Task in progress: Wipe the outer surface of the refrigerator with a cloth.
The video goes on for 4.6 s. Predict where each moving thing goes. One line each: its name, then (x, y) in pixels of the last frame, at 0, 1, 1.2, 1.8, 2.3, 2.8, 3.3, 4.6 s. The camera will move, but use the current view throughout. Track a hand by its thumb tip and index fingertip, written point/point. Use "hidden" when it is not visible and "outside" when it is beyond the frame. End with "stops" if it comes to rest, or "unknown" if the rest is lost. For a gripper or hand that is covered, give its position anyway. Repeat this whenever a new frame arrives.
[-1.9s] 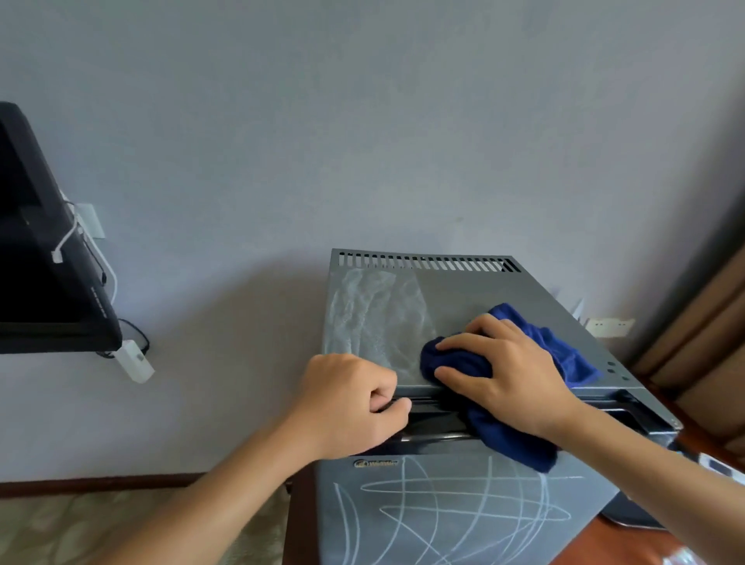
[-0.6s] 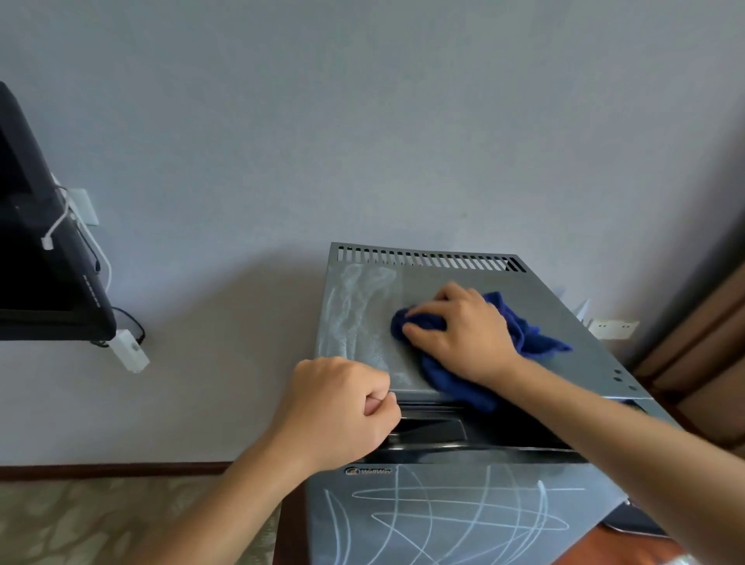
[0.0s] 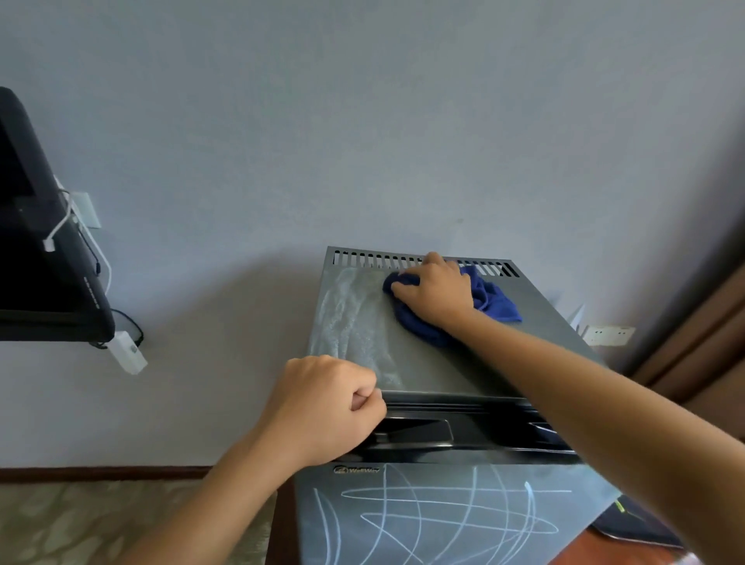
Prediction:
blue cloth: (452, 303) (430, 273) (432, 298) (414, 341) (420, 275) (419, 390) (389, 264) (373, 282)
left hand: (371, 389)/(335, 392) (368, 381)/(335, 388) (370, 386)/(334, 388) (363, 399)/(326, 406) (362, 392)/(321, 397) (354, 377)/(326, 397) (362, 391)/(334, 405) (374, 244)/(365, 259)
right hand: (397, 284)/(401, 284) (378, 254)/(386, 257) (375, 282)/(380, 282) (344, 320)/(348, 312) (369, 257)/(376, 260) (340, 406)/(340, 401) (349, 243)/(357, 247) (353, 267)/(360, 248)

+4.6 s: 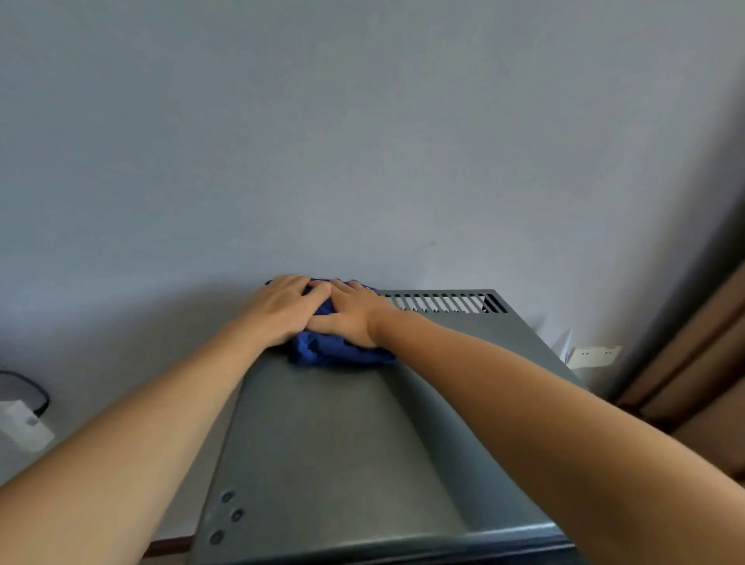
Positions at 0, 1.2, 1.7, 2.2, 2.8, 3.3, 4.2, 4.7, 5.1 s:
blue cloth: (329, 332) (454, 306) (468, 331) (675, 457) outside (727, 496) (515, 307) (717, 515) (527, 358)
left hand: (328, 285)/(319, 301) (459, 285)/(433, 283) (488, 335)/(446, 307) (659, 423)/(675, 477) (723, 319)/(666, 347) (585, 393)/(561, 356) (585, 389)/(569, 352) (585, 385)/(568, 349) (583, 378)/(571, 345)
right hand: (300, 318)/(313, 287) (452, 283)/(443, 273) (498, 329)/(476, 303) (689, 427)/(666, 383) outside (734, 490)/(706, 420) (524, 279)/(502, 282) (727, 546)/(674, 482) (529, 326)/(509, 332)

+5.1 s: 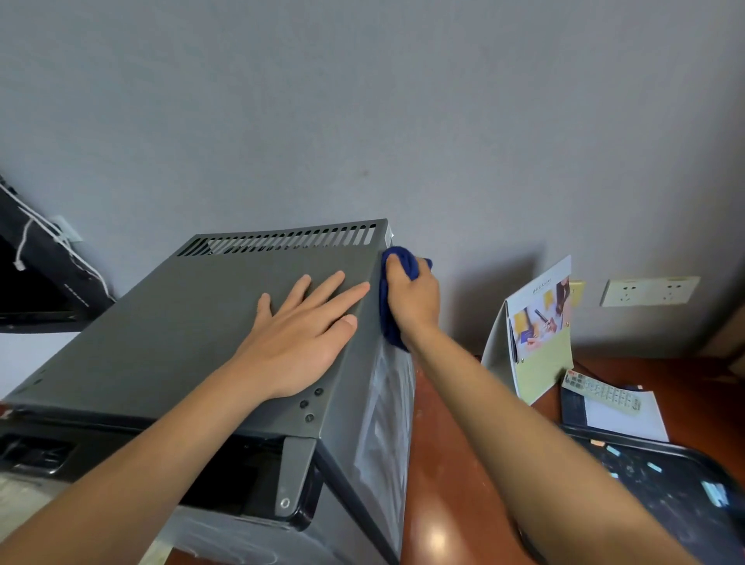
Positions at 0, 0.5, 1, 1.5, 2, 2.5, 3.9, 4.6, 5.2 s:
blue cloth: (398, 291) (380, 419) (377, 428) (405, 288) (373, 493) (408, 294) (410, 564) (387, 441) (405, 512)
left hand: (349, 311)/(368, 276) (351, 311)/(369, 276) (350, 311)/(367, 276) (354, 310)/(369, 274) (369, 334)/(369, 276) (359, 337)/(368, 274) (361, 363)/(374, 296) (367, 353)/(375, 296) (350, 355)/(375, 296)
right hand: (390, 256)/(390, 264) (360, 411)/(368, 380) (362, 401)/(367, 372) (400, 257)/(401, 260) (332, 509)/(358, 445) (402, 266)/(406, 265) (401, 529)/(404, 528) (372, 423)/(376, 397) (398, 473)/(400, 471)

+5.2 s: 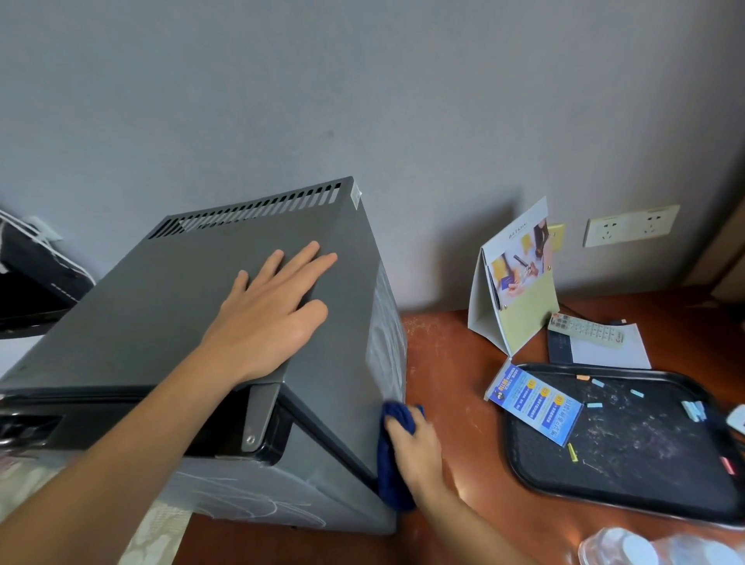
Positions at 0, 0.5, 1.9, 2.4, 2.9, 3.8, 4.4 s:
blue cloth: (397, 454) (387, 377) (413, 476) (409, 463) (368, 270) (406, 404) (408, 268)
left hand: (313, 306)/(336, 249) (321, 322)/(356, 286) (326, 324)/(334, 332) (320, 322)/(338, 326) (325, 318)/(343, 321) (316, 319)/(342, 313) (321, 317)/(349, 308)
right hand: (387, 420)/(390, 420) (377, 349)/(382, 344) (401, 448)/(400, 446) (410, 444)/(412, 441) (371, 257)/(368, 236) (407, 376)/(412, 380) (412, 248)/(406, 227)

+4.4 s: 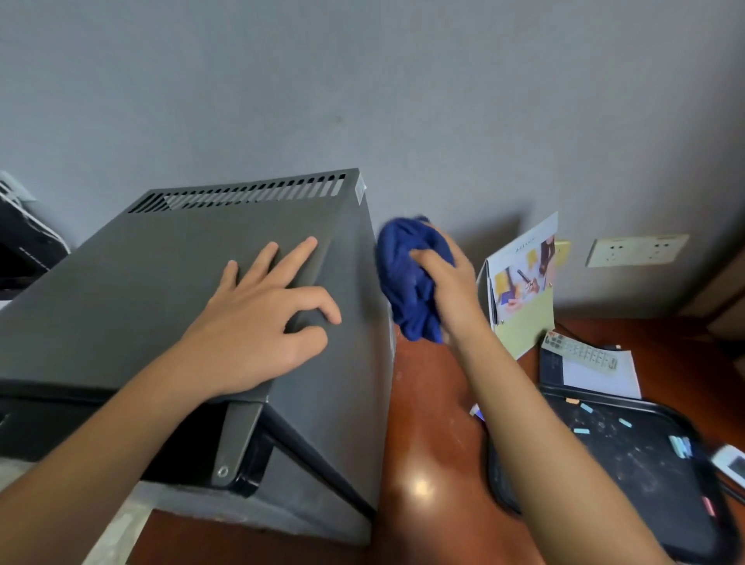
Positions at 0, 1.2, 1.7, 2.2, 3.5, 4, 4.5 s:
blue cloth: (410, 277) (326, 174) (397, 439) (392, 289) outside outside outside
gray mini fridge door with black trim: (198, 495) (198, 495) (198, 495) (198, 495) (108, 513) outside outside
left hand: (312, 333)/(343, 320) (318, 331)/(349, 311) (319, 331)/(348, 315) (323, 319)/(330, 232) outside/(48, 352) unknown
right hand: (417, 256)/(413, 232) (314, 194)/(321, 149) (385, 429)/(400, 420) (389, 268)/(390, 275) outside outside (390, 545)/(403, 511)

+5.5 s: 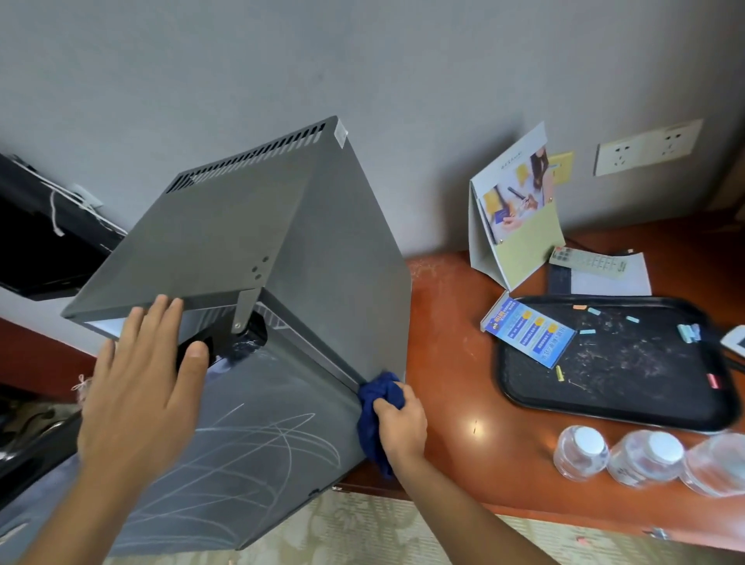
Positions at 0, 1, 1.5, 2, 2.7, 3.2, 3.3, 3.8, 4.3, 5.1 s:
blue cloth: (378, 419) (347, 395) (80, 553) (116, 392) (197, 338) outside outside outside outside outside
gray mini fridge door with black trim: (204, 466) (120, 555) outside outside outside outside outside outside outside outside
left hand: (195, 338)/(176, 301) (124, 407)/(152, 363) unknown
right hand: (374, 403)/(378, 386) (344, 375)/(362, 343) outside/(68, 520) (106, 423)/(116, 371) (183, 343)/(179, 299) outside outside outside outside outside

